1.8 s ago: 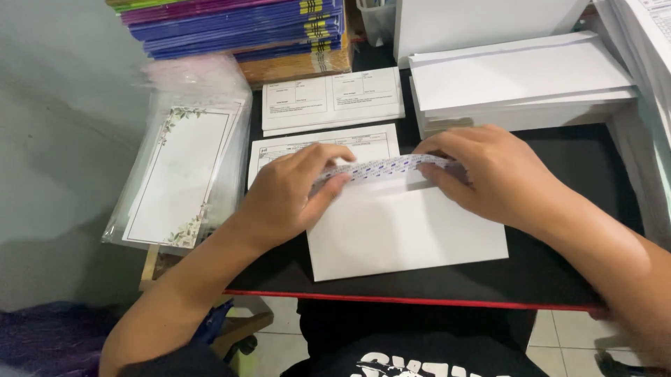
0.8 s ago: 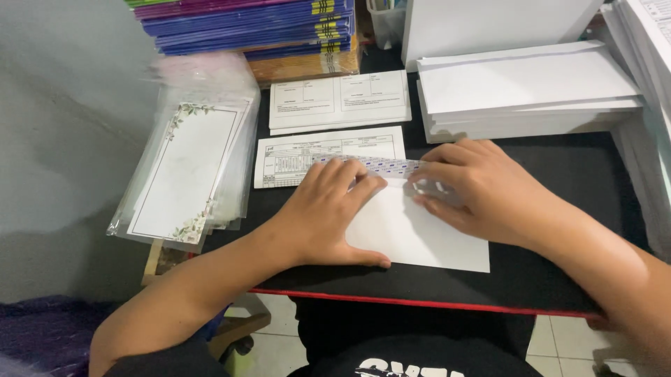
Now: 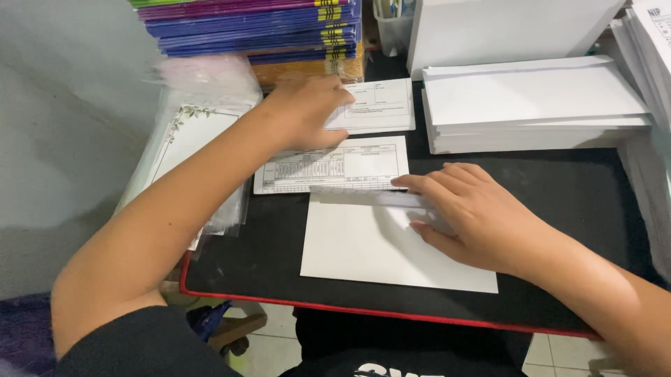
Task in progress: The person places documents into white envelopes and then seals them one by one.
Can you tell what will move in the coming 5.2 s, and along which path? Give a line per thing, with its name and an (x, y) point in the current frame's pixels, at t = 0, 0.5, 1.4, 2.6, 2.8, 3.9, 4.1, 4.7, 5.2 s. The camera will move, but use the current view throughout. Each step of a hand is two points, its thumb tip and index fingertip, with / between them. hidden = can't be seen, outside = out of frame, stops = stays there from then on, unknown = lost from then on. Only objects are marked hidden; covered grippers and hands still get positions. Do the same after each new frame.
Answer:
white envelope: (396, 239) (396, 238) (395, 242) (402, 235) (406, 245) (412, 247) (415, 249) stops
left hand: (343, 135)/(350, 104) (343, 112)/(337, 113) (365, 192)/(365, 186) (367, 210)/(354, 194) (371, 230)/(354, 204) (365, 218)/(370, 195) (369, 220)/(372, 198) (369, 228)/(372, 194) (376, 237)/(374, 205)
right hand: (412, 226)/(397, 184) (411, 228)/(395, 202) (425, 206)/(418, 188) (418, 207)/(413, 182) (420, 212)/(420, 196) (426, 214)/(428, 201) (428, 215)/(430, 200) (423, 231)/(433, 203) (424, 226)/(431, 203)

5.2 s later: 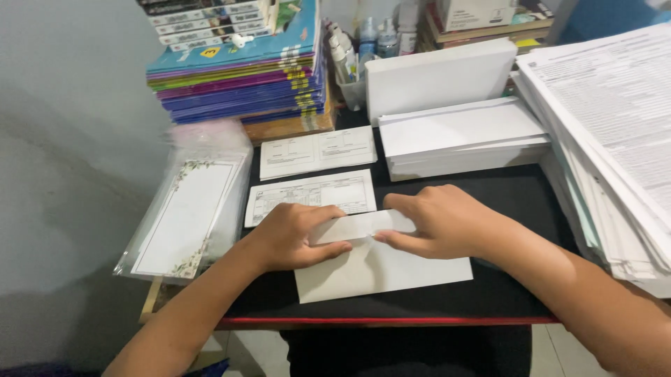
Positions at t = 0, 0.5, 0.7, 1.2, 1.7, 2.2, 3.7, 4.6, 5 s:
white envelope: (382, 256) (378, 256) (378, 253) (390, 258) (386, 256) (387, 257) (384, 258) (399, 262) (397, 261)
folded form with printed grid: (311, 195) (311, 195) (311, 195) (311, 195) (315, 199) (313, 186) (307, 228) (313, 225) (313, 225)
stack of floral cards in plastic sleeves: (186, 209) (186, 209) (186, 209) (186, 209) (186, 209) (186, 209) (186, 209) (189, 193) (188, 196)
left hand: (347, 247)/(344, 222) (344, 222)/(350, 213) (345, 235)/(349, 215) (326, 217)/(321, 200) (319, 223)/(324, 193) (310, 196)/(303, 201) (289, 190)/(287, 196) (209, 260)/(163, 204) (211, 237)/(164, 169)
right hand: (382, 232)/(390, 218) (390, 223)/(394, 209) (395, 217)/(389, 208) (389, 229)/(416, 224) (392, 234)/(401, 216) (393, 234)/(397, 218) (380, 245)/(392, 212) (394, 241)/(399, 214) (391, 238)/(397, 212)

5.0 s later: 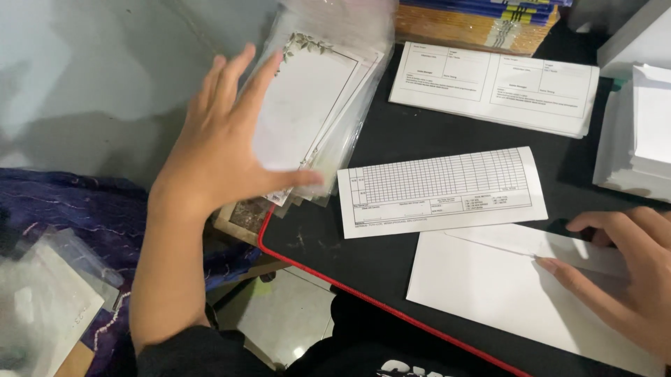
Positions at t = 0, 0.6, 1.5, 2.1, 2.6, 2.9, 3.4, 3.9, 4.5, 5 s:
white envelope: (543, 295) (541, 297) (541, 297) (531, 295) (530, 295) (531, 297) (533, 297) (532, 295) (535, 296) (530, 276)
stack of floral cards in plastic sleeves: (304, 110) (310, 112) (306, 108) (308, 102) (308, 105) (307, 109) (303, 118) (301, 116) (305, 101) (298, 84)
left hand: (320, 183)/(278, 52) (366, 99)/outside (329, 82)/(333, 58) (314, 151)/(276, 76) (373, 96)/outside (371, 92)/outside (369, 87)/outside (326, 176)/(312, 112) (322, 146)/(324, 96) (358, 180)/(345, 125)
right hand: (551, 264)/(577, 230) (549, 267)/(576, 233) (548, 269)/(574, 234) (545, 267)/(574, 232) (546, 264)/(576, 235) (545, 267)/(576, 236) (549, 266)/(579, 236) (547, 267)/(579, 232) (552, 268)/(581, 234) outside/(581, 373)

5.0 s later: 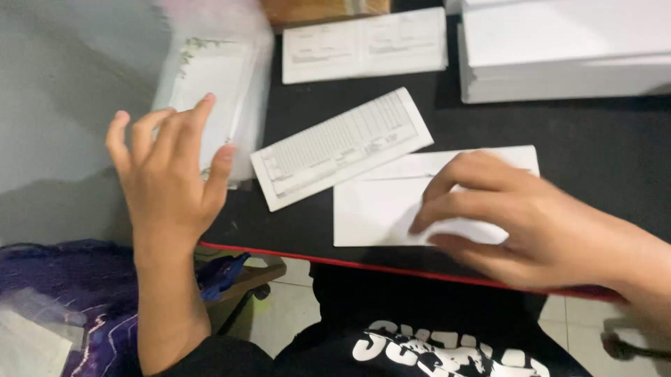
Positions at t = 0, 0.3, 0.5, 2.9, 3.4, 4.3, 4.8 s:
white envelope: (436, 197) (436, 197) (436, 197) (436, 197) (592, 34) (585, 49) (586, 38)
left hand: (235, 146)/(216, 105) (287, 186)/(284, 163) (293, 181)/(288, 173) (523, 91)/outside (530, 89)/outside (540, 110)/(590, 16) (549, 120)/(606, 15)
right hand: (445, 239)/(426, 236) outside unknown

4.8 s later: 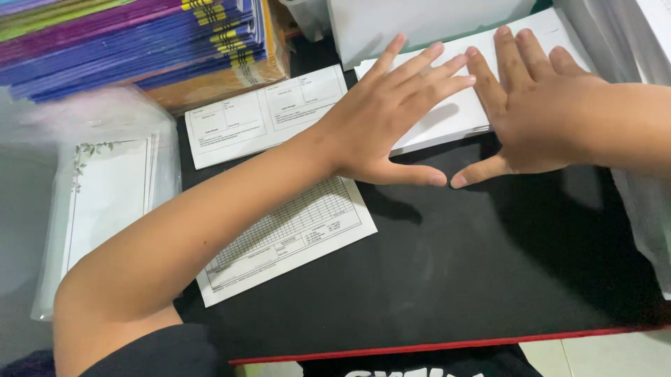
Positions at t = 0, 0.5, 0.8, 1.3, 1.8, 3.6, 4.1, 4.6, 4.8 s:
white envelope: hidden hidden hidden hidden hidden hidden hidden (488, 126) (452, 292)
left hand: (446, 183)/(469, 78) (414, 212)/(471, 96) (397, 218)/(481, 69) (400, 226)/(499, 105) (313, 303)/(318, 252) unknown
right hand: (449, 185)/(472, 49) (491, 172)/(479, 33) (487, 152)/(448, 50) (501, 149)/(437, 58) (468, 233)/(423, 134) (454, 323)/(437, 268) (456, 321)/(438, 268) (464, 318)/(456, 279) (578, 301)/(574, 272)

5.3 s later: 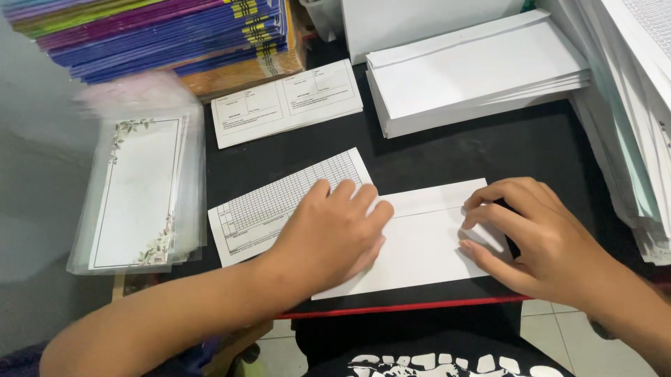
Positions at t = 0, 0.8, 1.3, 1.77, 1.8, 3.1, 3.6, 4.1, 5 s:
folded form with printed grid: (285, 205) (285, 205) (285, 205) (285, 205) (285, 205) (299, 198) (294, 202) (357, 160) (591, 167)
white envelope: (409, 239) (407, 237) (405, 229) (404, 229) (404, 229) (409, 268) (404, 271) (401, 250) (395, 245)
left hand: (381, 236)/(367, 218) (344, 179)/(378, 181) (386, 235)/(353, 195) (395, 261)/(373, 204) (394, 261)/(375, 201) (309, 225)/(292, 163) (290, 189)/(287, 173) (325, 159)/(321, 145) (400, 323)/(404, 224)
right hand: (465, 248)/(468, 227) (465, 251)/(472, 229) (458, 254)/(452, 214) (455, 258)/(444, 198) (455, 257)/(444, 199) (469, 324)/(444, 243) (466, 332)/(442, 248) (458, 318)/(436, 236) (600, 183)/(586, 146)

